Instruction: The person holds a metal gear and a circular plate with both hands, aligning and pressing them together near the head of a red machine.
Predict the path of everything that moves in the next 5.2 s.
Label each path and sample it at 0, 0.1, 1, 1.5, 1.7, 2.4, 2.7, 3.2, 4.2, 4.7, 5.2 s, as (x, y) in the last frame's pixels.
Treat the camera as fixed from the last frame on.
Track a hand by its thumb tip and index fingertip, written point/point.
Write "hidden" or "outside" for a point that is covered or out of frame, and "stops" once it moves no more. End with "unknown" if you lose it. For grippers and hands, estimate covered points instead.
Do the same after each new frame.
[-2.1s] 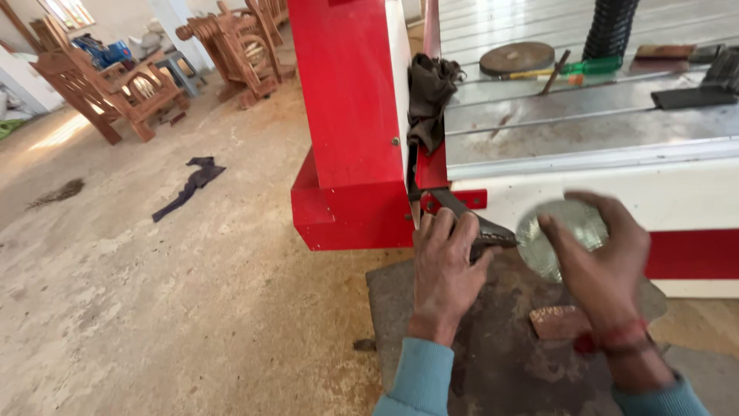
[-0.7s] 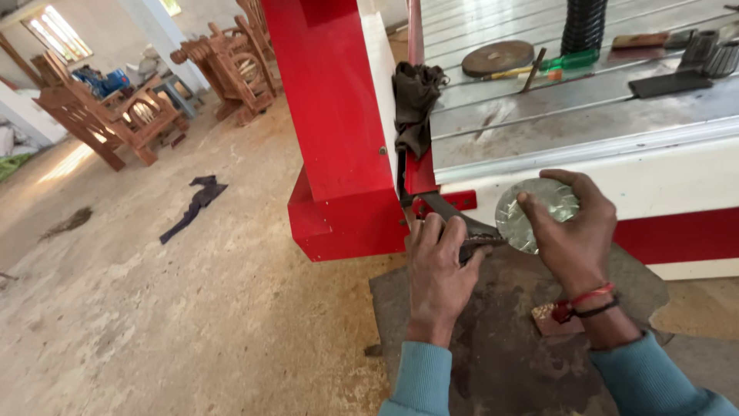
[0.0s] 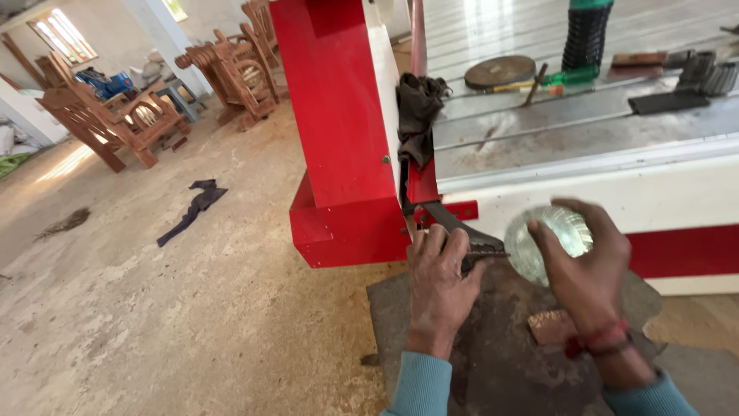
dark toothed circular saw blade: (475, 255) (470, 254) (468, 256) (467, 257) (465, 253) (475, 247) (477, 248) (470, 255) (445, 258) (449, 263) (446, 266)
silver circular cutting disc: (548, 245) (548, 246) (565, 264) (576, 248) (571, 249) (572, 253) (565, 255) (516, 279) (489, 291) (494, 292) (537, 262)
dark flat metal wrench: (457, 228) (457, 228) (457, 228) (457, 228) (457, 228) (467, 230) (459, 226) (446, 220) (443, 226) (441, 231) (442, 240)
left hand: (487, 264)/(463, 254) (489, 262)/(461, 241) (489, 262)/(454, 249) (487, 266)/(460, 261) (487, 262)/(457, 256) (498, 270)/(466, 228) (487, 268)/(461, 228) (473, 273)/(452, 237) (457, 274)/(428, 234) (459, 274)/(421, 240) (456, 275)/(432, 236)
right hand: (532, 223)/(556, 203) (530, 222)/(555, 203) (550, 243)/(571, 226) (562, 225)/(584, 208) (555, 227)/(578, 209) (557, 234)/(575, 214) (549, 237)/(570, 215) (493, 243)/(495, 260) (476, 249)/(471, 260) (487, 252)/(482, 266) (524, 247)/(530, 224)

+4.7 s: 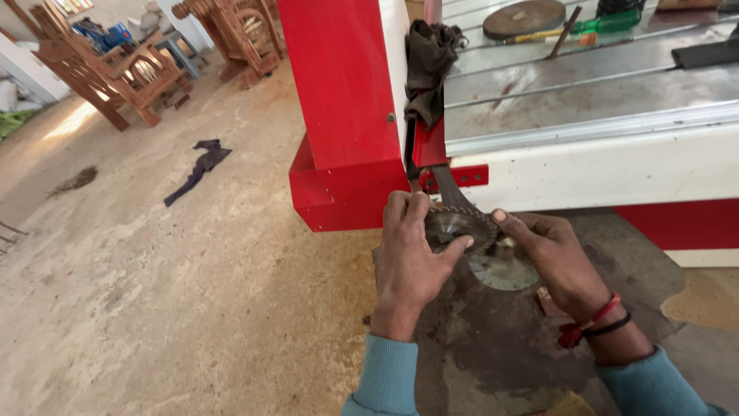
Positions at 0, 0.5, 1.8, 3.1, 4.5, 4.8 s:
silver circular cutting disc: (506, 261) (556, 231) (551, 224) (551, 223) (546, 208) (545, 205)
left hand: (469, 242)/(430, 205) (467, 242)/(442, 201) (472, 241)/(429, 222) (471, 245)/(447, 230) (476, 238)/(452, 218) (475, 237)/(449, 222)
right hand: (501, 219)/(495, 234) (543, 214)/(551, 189) (525, 214)/(553, 184) (527, 210)/(550, 179) (531, 192)/(555, 169) (532, 186)/(550, 167)

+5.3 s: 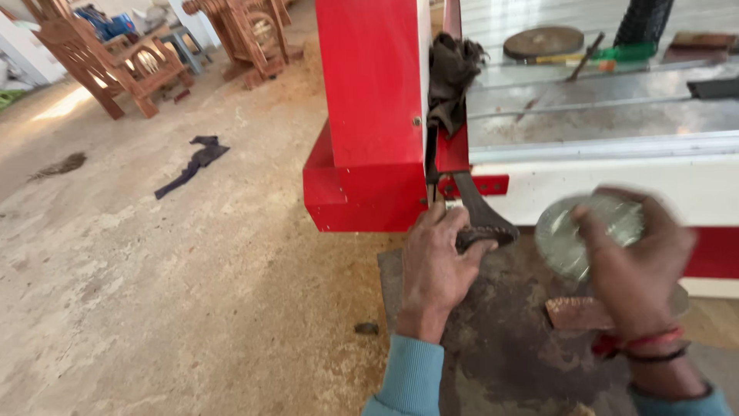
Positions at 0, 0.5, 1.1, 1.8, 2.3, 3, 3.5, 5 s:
silver circular cutting disc: (589, 237) (568, 235) (560, 224) (562, 221) (557, 214) (567, 226) (558, 214) (575, 224)
right hand: (579, 206)/(599, 189) (541, 220)/(574, 187) (541, 203)/(566, 181) (550, 198)/(574, 176) (547, 188)/(570, 168) (553, 203)/(579, 178) (548, 193)/(572, 174) (569, 203)/(588, 183)

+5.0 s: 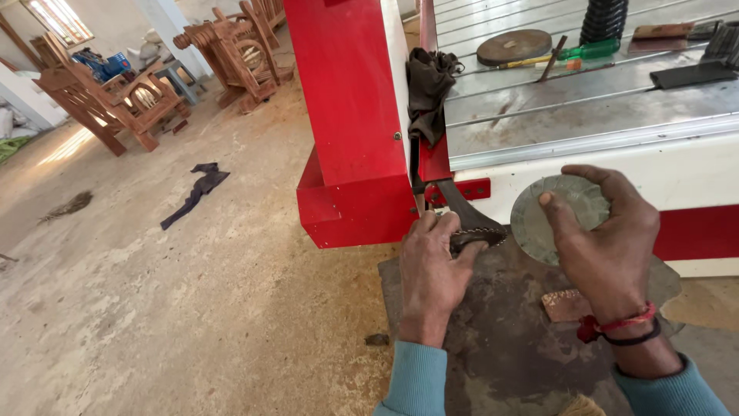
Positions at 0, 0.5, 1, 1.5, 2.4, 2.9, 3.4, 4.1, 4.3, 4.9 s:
silver circular cutting disc: (560, 220) (553, 225) (555, 236) (567, 222) (545, 209) (553, 225) (553, 222) (558, 230) (552, 224) (549, 219)
left hand: (484, 246)/(463, 236) (486, 250)/(461, 230) (481, 255)/(457, 239) (482, 248)/(452, 242) (482, 245)/(458, 238) (488, 245)/(459, 236) (488, 243)/(454, 242) stops
right hand: (552, 200)/(568, 179) (543, 205)/(563, 180) (543, 216)/(561, 194) (554, 198)/(574, 176) (533, 185)/(551, 164) (540, 199)/(558, 177) (543, 198)/(563, 173) (549, 205)/(566, 180) (542, 203)/(559, 178) (541, 196)/(558, 176)

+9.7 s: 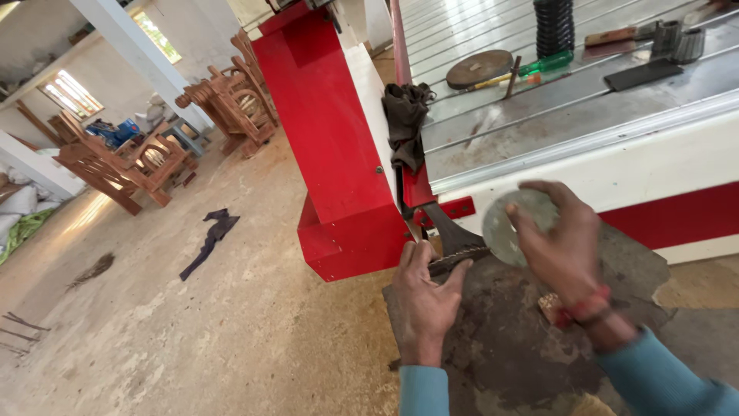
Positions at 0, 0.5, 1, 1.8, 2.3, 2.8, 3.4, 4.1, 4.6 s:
silver circular cutting disc: (522, 228) (517, 229) (524, 232) (520, 226) (523, 228) (516, 224) (523, 226) (572, 229) (533, 241)
right hand: (512, 208)/(524, 185) (509, 206)/(522, 184) (514, 209)/(525, 188) (513, 207)/(525, 185) (515, 206)/(525, 184) (511, 202)/(524, 182) (514, 206)/(530, 185) (561, 208)/(571, 190) (514, 227)/(533, 201)

